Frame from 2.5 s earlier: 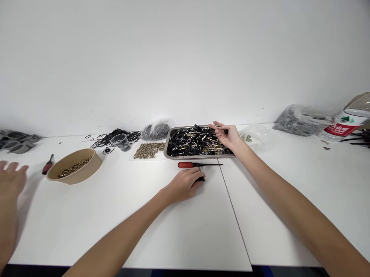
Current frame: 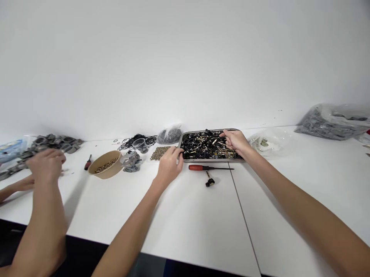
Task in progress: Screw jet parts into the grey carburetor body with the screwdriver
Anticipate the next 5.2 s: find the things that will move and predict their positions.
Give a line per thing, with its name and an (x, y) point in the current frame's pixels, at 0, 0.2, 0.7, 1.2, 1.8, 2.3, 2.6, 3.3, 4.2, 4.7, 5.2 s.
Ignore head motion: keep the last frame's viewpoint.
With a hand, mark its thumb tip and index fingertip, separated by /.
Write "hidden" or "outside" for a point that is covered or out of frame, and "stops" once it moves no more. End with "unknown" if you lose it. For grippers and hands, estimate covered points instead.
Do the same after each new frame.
grey carburetor body: (131, 161) (131, 161) (128, 157) (137, 156) (192, 178) (188, 181) (193, 184) (211, 191) (211, 191) stops
brass shaft with black lever: (209, 181) (209, 181) (209, 181) (209, 181) (209, 181) (209, 181) (213, 177) (228, 156) (212, 174) (205, 165) (199, 162)
left hand: (180, 153)/(184, 151) (150, 143)/(148, 141) (141, 155)/(138, 153) (137, 150)/(136, 146) (192, 170)/(196, 164) (190, 171)/(196, 164) (194, 175)/(199, 167) (207, 183)/(213, 173) (213, 180)/(208, 172) (206, 172)/(202, 164) (197, 161)/(193, 158)
right hand: (222, 129)/(221, 136) (223, 130)/(221, 136) (221, 131)/(219, 139) (218, 133)/(216, 142) (219, 140)/(217, 137) (219, 183)/(201, 179) (217, 181)/(207, 178) (224, 160)/(223, 155) (214, 176)/(206, 169) (212, 174)/(207, 167) (212, 195)/(204, 167)

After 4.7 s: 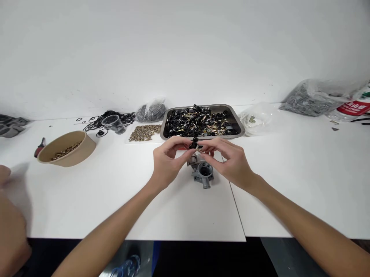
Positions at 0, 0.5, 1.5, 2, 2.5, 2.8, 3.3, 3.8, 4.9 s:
grey carburetor body: (202, 172) (202, 169) (208, 155) (208, 153) (209, 153) (209, 151) (208, 151) (207, 156) (207, 165)
brass shaft with black lever: (195, 144) (187, 141) (185, 140) (186, 140) (187, 141) (192, 144) (197, 148) (194, 153) (196, 164)
left hand: (196, 152)/(192, 143) (185, 139)/(180, 136) (182, 139)/(180, 135) (184, 140)/(181, 136) (186, 140)/(181, 138) (190, 144)/(186, 142) (197, 150)/(194, 148) (196, 153)/(192, 151) (196, 166)/(194, 162)
right hand: (203, 153)/(197, 145) (202, 176)/(193, 146) (201, 169)/(200, 137) (201, 167)/(201, 135) (201, 167)/(202, 135) (201, 166)/(202, 134) (200, 166)/(202, 134) (200, 172)/(199, 138) (208, 181)/(196, 148)

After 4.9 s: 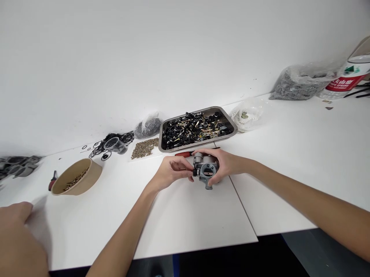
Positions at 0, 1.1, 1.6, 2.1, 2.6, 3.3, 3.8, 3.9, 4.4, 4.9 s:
grey carburetor body: (206, 170) (209, 176) stops
brass shaft with black lever: (195, 171) (199, 180) stops
red-handled screwdriver: (188, 154) (188, 154) (191, 154) (191, 158) (147, 141) (113, 149) (116, 150) (116, 150) (113, 150) (117, 148)
round brass plate: hidden hidden hidden hidden hidden hidden hidden hidden (246, 112) (217, 130)
left hand: (195, 174)/(192, 170) (196, 183)/(193, 178) (183, 160)/(181, 155) (188, 162)/(186, 159) (138, 134)/(143, 137) (108, 144)/(107, 148) (113, 144)/(114, 146) (114, 144)/(114, 146) (110, 143)/(110, 147) (110, 143)/(110, 147)
right hand: (208, 186)/(193, 155) (219, 196)/(190, 159) (232, 119)/(222, 130) (237, 114)/(228, 126) (249, 104)/(237, 120) (251, 114)/(248, 115) unknown

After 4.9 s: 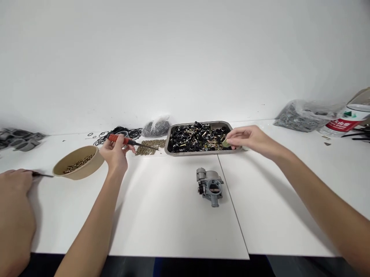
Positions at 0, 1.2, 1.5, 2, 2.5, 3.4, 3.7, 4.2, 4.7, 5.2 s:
red-handled screwdriver: (129, 142) (132, 142) (132, 142) (131, 142) (132, 142) (151, 145) (168, 152) (170, 154) (173, 154) (207, 127)
round brass plate: (226, 143) (213, 182) (213, 183) stops
left hand: (125, 135)/(123, 139) (129, 135)/(125, 140) (129, 136)/(125, 140) (128, 135)/(125, 140) (128, 135)/(125, 140) (140, 134)/(144, 137) (156, 142)/(160, 143) (158, 144)/(162, 145) (163, 145)/(166, 145) (221, 133)/(219, 123)
right hand: (226, 141)/(226, 141) (213, 187)/(208, 183) (213, 186)/(206, 181) (213, 186)/(208, 180) (212, 186)/(208, 181) (206, 174)/(203, 168) (202, 181)/(200, 174) (202, 181)/(203, 180) (202, 181)/(204, 180) (214, 176)/(214, 172)

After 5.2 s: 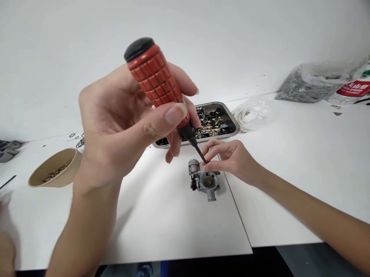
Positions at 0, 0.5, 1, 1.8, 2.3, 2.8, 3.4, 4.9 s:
brass shaft with black lever: (194, 184) (194, 184) (193, 185) (193, 185) (192, 185) (189, 185) (180, 187) (180, 187)
red-handled screwdriver: (171, 104) (152, 127) (167, 133) (193, 139) (196, 144) (180, 133) (173, 134) hidden
right hand: (204, 172)/(205, 165) (205, 208)/(186, 179) (201, 198)/(189, 189) (200, 199)/(189, 187) (200, 200)/(189, 187) (209, 187)/(203, 171) (209, 170)/(203, 168) (206, 178)/(205, 176)

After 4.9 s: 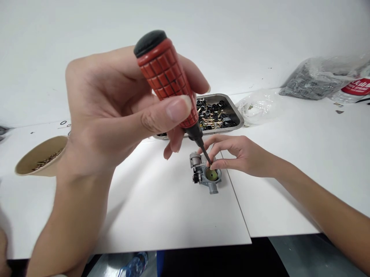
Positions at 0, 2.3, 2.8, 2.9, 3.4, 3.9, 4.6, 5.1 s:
brass shaft with black lever: hidden (187, 179) (192, 179) (192, 179) (203, 176) (202, 174) (205, 177) (207, 177)
red-handled screwdriver: hidden hidden hidden hidden hidden (210, 120) (238, 117) (226, 121)
right hand: (211, 170)/(209, 168) (212, 164)/(214, 173) (210, 181)/(196, 161) (212, 192)/(194, 164) (205, 190)/(194, 178) (203, 190)/(190, 179) stops

